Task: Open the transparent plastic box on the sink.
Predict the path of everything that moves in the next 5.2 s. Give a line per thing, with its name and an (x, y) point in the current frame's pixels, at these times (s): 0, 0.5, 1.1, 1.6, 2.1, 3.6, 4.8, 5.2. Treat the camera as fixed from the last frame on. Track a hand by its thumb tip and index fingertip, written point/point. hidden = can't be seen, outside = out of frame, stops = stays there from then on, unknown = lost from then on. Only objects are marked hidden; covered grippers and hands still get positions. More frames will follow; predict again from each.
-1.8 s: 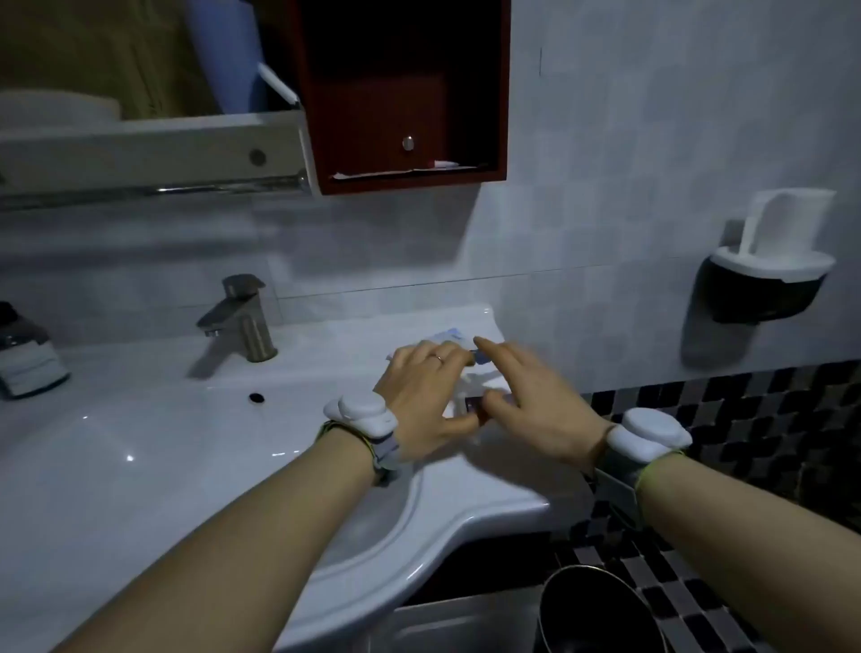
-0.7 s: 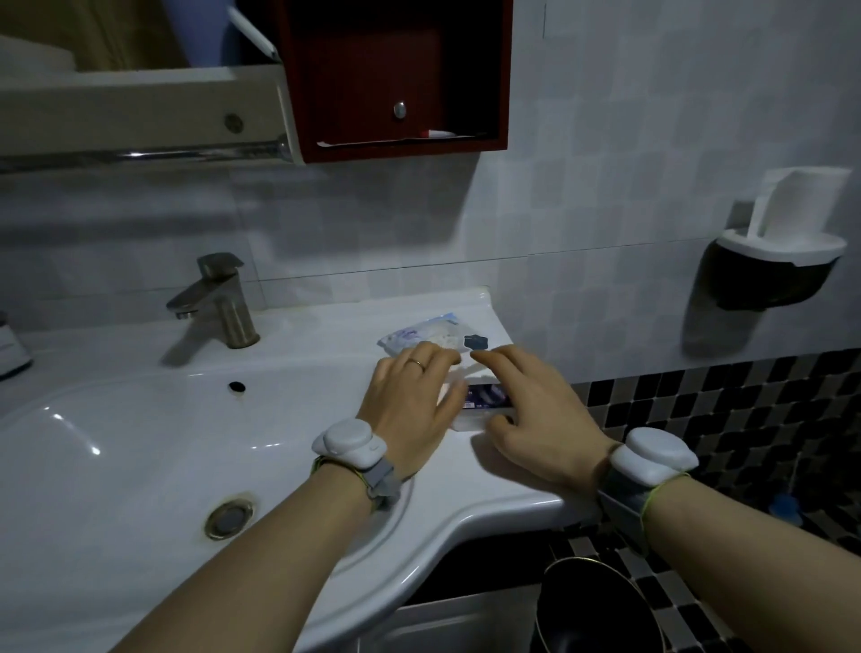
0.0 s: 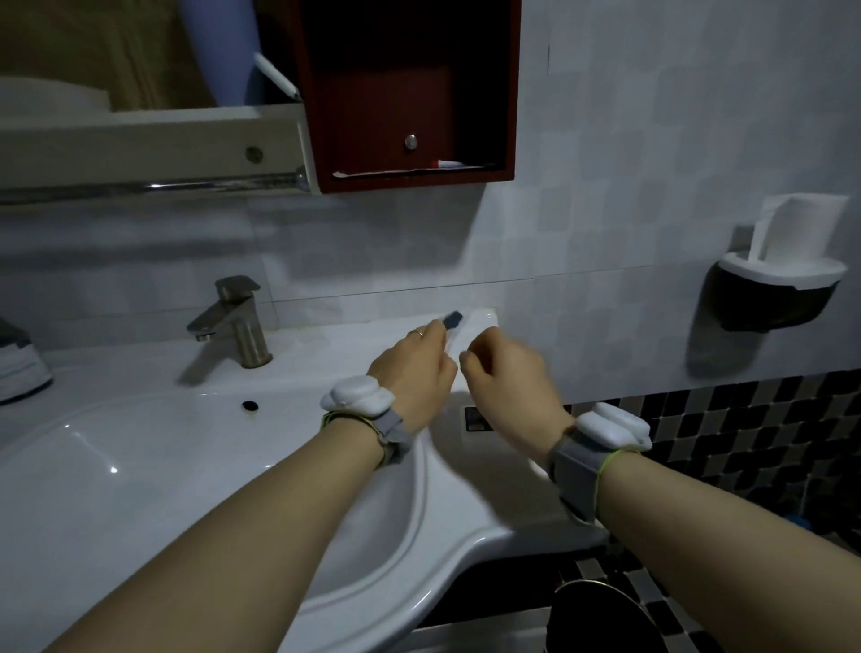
clear zip packaging bag with blue print: (459, 333) (410, 341) (378, 361) (379, 376) (411, 338) (482, 369) stops
transparent plastic box with hinged lid: (476, 416) (476, 416) (476, 416) (476, 416) (476, 416) (488, 418) (517, 429) (506, 434)
left hand: (444, 345)/(438, 351) (407, 361)/(401, 375) (382, 374)/(371, 383) (372, 366)/(360, 378) (391, 333)/(382, 331) (496, 433)/(475, 387) (497, 435)/(489, 431) (494, 410)/(485, 410)
right hand: (470, 351)/(474, 363) (412, 360)/(406, 369) (394, 387)/(375, 394) (399, 370)/(397, 390) (431, 333)/(430, 346) (500, 416)/(514, 358) (498, 451)/(505, 390) (503, 452)/(508, 384)

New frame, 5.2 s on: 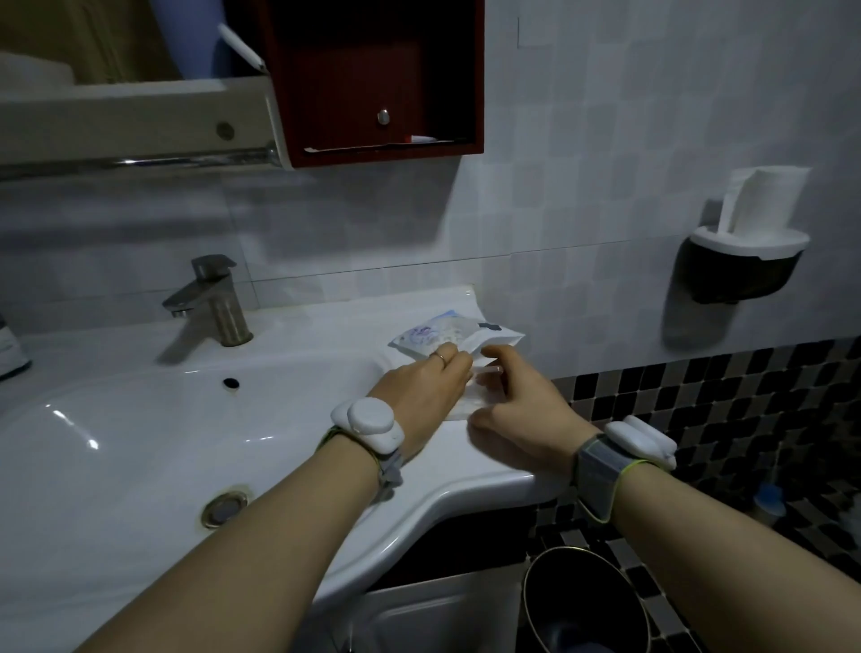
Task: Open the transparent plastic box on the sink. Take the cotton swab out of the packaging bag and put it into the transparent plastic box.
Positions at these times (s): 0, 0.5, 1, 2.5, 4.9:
clear zip packaging bag with blue print: (452, 337) (452, 337) (452, 337) (394, 310) (311, 371)
transparent plastic box with hinged lid: (472, 394) (460, 392) stops
left hand: (463, 375)/(455, 375) (427, 361)/(444, 352) (421, 364)/(428, 358) (336, 325)/(334, 349) (266, 351)/(284, 372)
right hand: (472, 414)/(478, 351) (476, 418)/(473, 356) (488, 371)/(472, 350) (425, 285)/(401, 268) (332, 401)/(324, 402)

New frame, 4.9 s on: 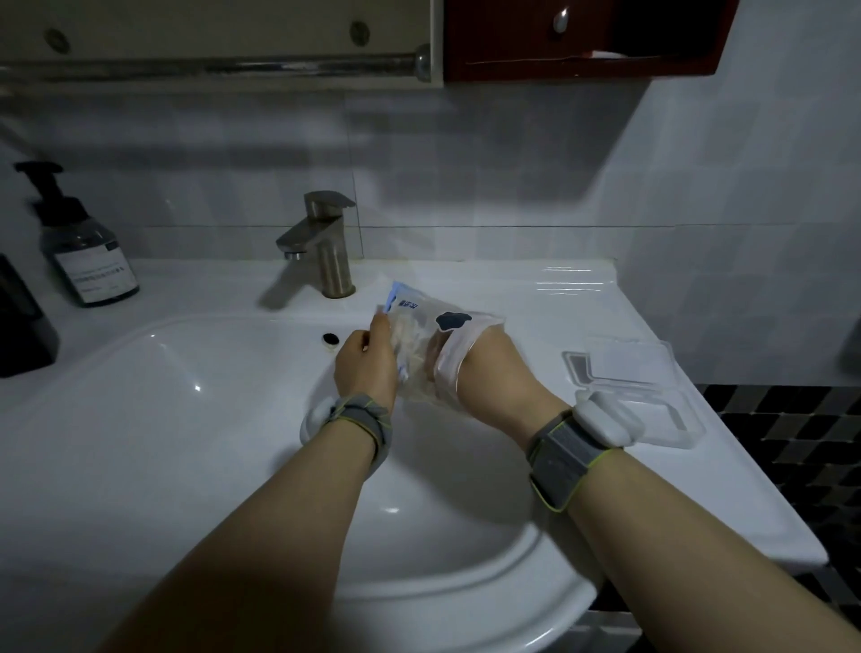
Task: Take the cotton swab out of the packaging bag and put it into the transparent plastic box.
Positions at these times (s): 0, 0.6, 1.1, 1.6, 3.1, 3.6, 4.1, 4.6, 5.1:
clear zip packaging bag with blue print: (430, 343) (443, 347) (458, 347) (483, 350) (491, 341) (496, 346) (503, 345) (544, 325) (576, 333)
small bunch of white swabs: hidden hidden hidden (555, 320) (597, 330) (655, 393) (644, 410) (630, 416) (637, 391)
left hand: (378, 311)/(395, 338) (383, 323)/(403, 351) (391, 319)/(413, 355) (424, 343)/(443, 356) (441, 352)/(456, 352) (449, 355)/(462, 357) (458, 358)/(472, 359) (485, 331)/(506, 342) (514, 335)/(540, 347)
right hand: (446, 380)/(442, 382) (475, 368)/(453, 373) (511, 367)/(486, 383) (538, 341)/(537, 354) (612, 324)/(610, 331) (686, 381)/(677, 392) (657, 398)/(679, 419) (666, 378)/(659, 405) (681, 375)/(653, 374)

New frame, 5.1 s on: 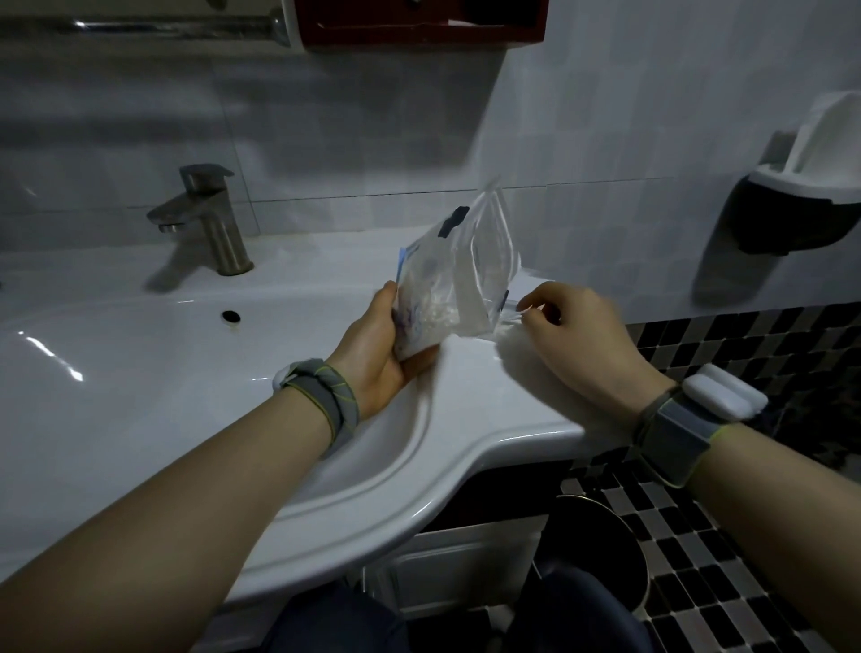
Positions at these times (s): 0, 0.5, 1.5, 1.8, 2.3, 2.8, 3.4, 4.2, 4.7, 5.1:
clear zip packaging bag with blue print: (455, 280) (456, 270) (412, 279) (411, 286) (409, 290) (395, 288) (388, 289) (401, 287) (408, 284) (411, 284)
small bunch of white swabs: (504, 323) hidden hidden hidden hidden (480, 324) (480, 324) hidden hidden hidden
small bunch of white swabs: hidden hidden hidden hidden hidden (463, 266) (500, 267) (484, 314) (475, 311) (473, 306)
left hand: (399, 287)/(428, 299) (396, 287)/(431, 305) (352, 278)/(377, 279) (347, 271)/(371, 274) (340, 276)/(365, 284) (330, 289)/(356, 298) (327, 299)/(352, 304) (343, 291)/(370, 299) stops
right hand: (535, 303)/(517, 307) (532, 301)/(532, 285) (467, 275)/(448, 287) (421, 306)/(424, 313) (448, 286)/(411, 296) (486, 265)/(488, 277) (523, 277)/(519, 286) (510, 308)/(487, 305) (510, 303)/(480, 301) (480, 287)/(464, 281)

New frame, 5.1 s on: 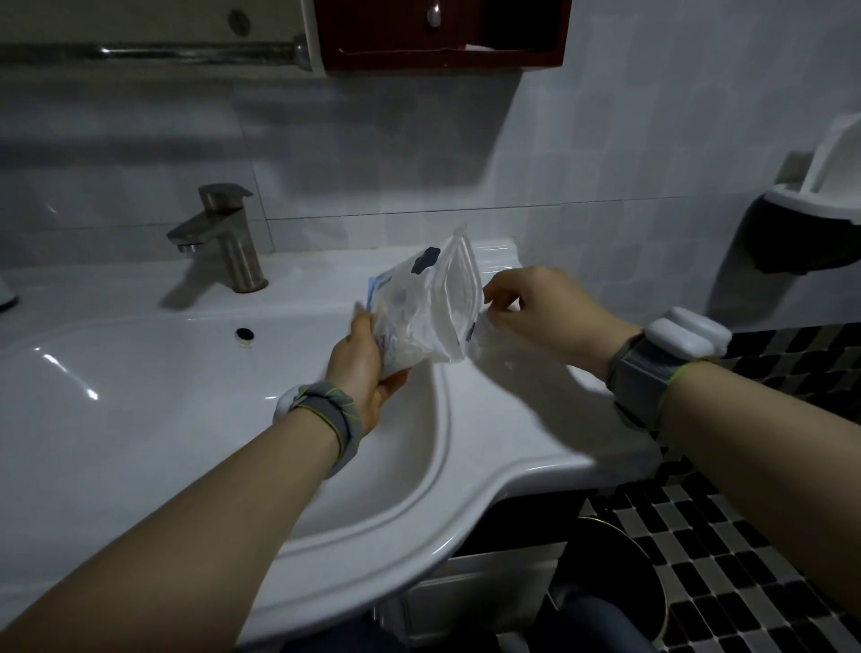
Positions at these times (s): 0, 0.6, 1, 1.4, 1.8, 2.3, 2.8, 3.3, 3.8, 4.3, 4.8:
small bunch of white swabs: (490, 327) (485, 320) (497, 310) (488, 319) (486, 332) (485, 329) (484, 327) (483, 324) (490, 321) (496, 329) (487, 326)
right hand: (497, 309)/(481, 302) (478, 305)/(467, 294) (511, 281)/(504, 275) (508, 302)/(509, 296) (506, 321)/(502, 320) (485, 318)/(478, 323) (478, 329)/(465, 331) (487, 291)/(474, 297) (507, 283)/(495, 285) (539, 253)/(526, 250) (485, 322)/(500, 290)

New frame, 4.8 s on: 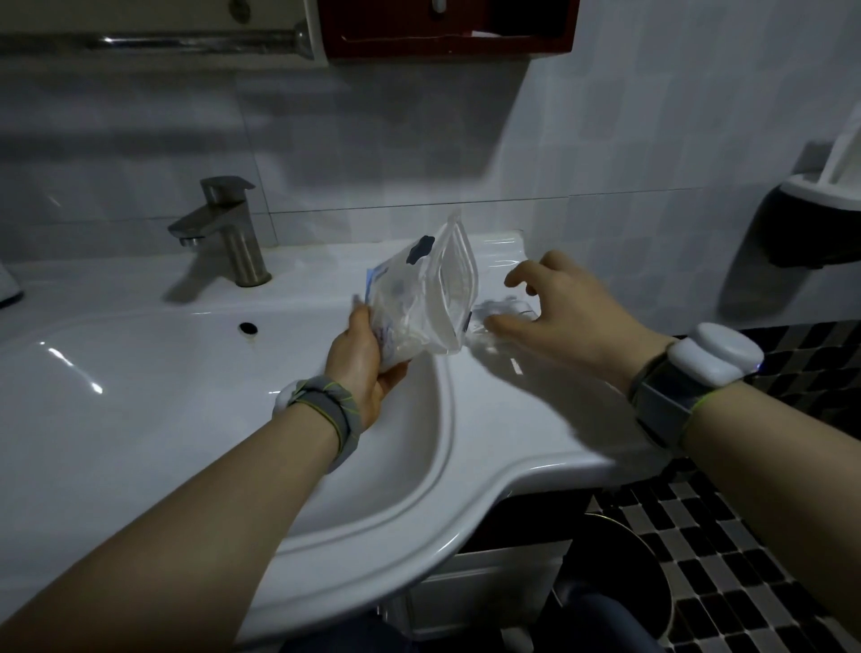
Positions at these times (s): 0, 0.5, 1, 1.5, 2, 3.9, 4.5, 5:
clear zip packaging bag with blue print: (422, 294) (422, 293) (423, 294) (423, 293) (423, 294) (426, 310) stops
right hand: (490, 317)/(505, 284) (516, 304)/(518, 311) (500, 310)/(520, 329) (503, 327)/(499, 329) (532, 311)/(508, 310) (457, 328)/(456, 334) (453, 319)/(462, 334) (488, 273)/(482, 330)

